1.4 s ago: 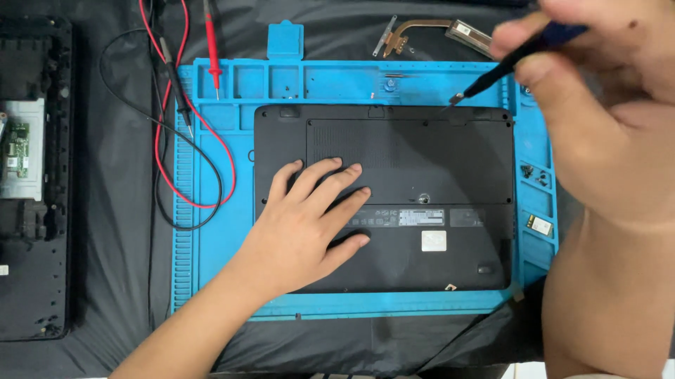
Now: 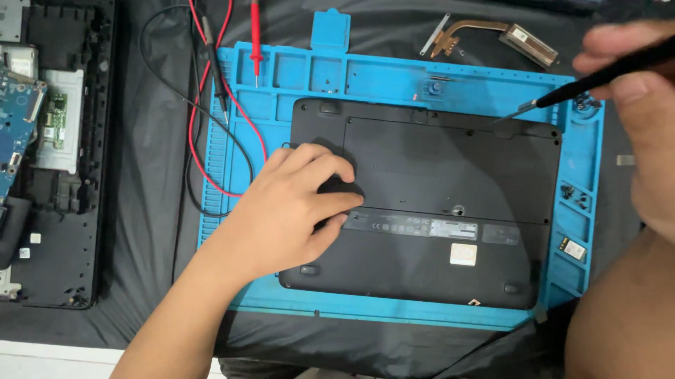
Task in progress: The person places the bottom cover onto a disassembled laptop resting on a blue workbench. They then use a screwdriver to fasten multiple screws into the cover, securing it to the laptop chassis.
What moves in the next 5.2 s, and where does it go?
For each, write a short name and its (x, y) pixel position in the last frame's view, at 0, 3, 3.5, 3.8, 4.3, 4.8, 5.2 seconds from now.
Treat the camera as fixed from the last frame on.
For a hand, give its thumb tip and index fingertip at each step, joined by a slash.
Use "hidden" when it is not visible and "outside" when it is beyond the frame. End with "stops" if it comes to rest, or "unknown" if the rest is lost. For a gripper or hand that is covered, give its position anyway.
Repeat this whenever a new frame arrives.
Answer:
black and blue screwdriver: (570, 92) (528, 170) (501, 140) (482, 118) (443, 74) (414, 79) (401, 82)
small black screw: hidden (366, 198) (362, 173) (359, 157) (354, 130) hidden hidden
left hand: (341, 220)/(353, 207) (365, 203)/(325, 217) (329, 191)/(348, 160) (335, 197)/(349, 164) (336, 199)/(349, 166) (336, 201)/(350, 166) (334, 195)/(350, 169)
right hand: (632, 73)/(606, 53) (616, 180)/(600, 163) unknown

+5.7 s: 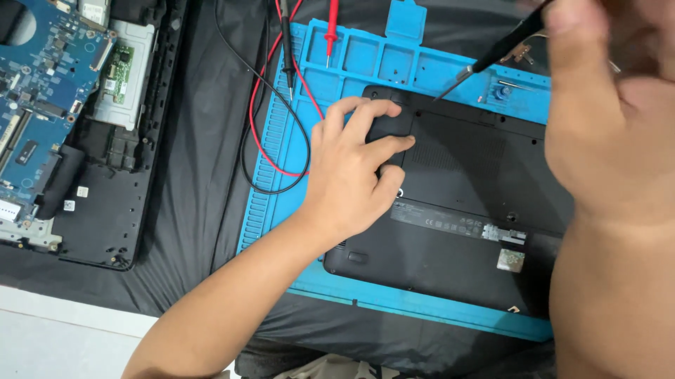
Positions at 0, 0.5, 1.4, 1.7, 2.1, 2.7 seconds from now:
black and blue screwdriver: (500, 49) (500, 63) (496, 72) (482, 71) (494, 56) (487, 81)
right hand: (561, 57)/(557, 41) (541, 62)/(590, 4) (518, 49)/outside (506, 65)/(555, 16) (548, 53)/(580, 0) (503, 69)/(564, 3)

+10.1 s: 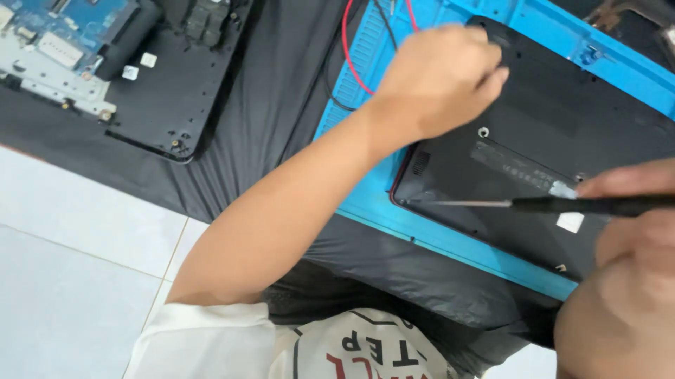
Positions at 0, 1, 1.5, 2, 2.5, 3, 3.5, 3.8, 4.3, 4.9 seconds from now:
black and blue screwdriver: (548, 205) (533, 217) (531, 215) (533, 222) (521, 219) (520, 237) (519, 229) (517, 231) (522, 236) (509, 245)
left hand: (504, 73)/(479, 76) (521, 78)/(489, 82) (521, 81)/(490, 85) (518, 80)/(483, 85) (515, 81)/(482, 84) (513, 81)/(479, 83) (510, 82)/(478, 84) (509, 83)/(475, 85) (512, 84)/(478, 86) (507, 89)/(473, 91)
right hand: (627, 236)/(654, 237) (576, 235)/(672, 183) (540, 225)/(614, 175) (538, 260)/(644, 197) (560, 235)/(609, 206) (535, 288)/(610, 242) (535, 277)/(592, 251) (525, 279)/(568, 254) (532, 275)/(581, 242) (522, 280)/(563, 217)

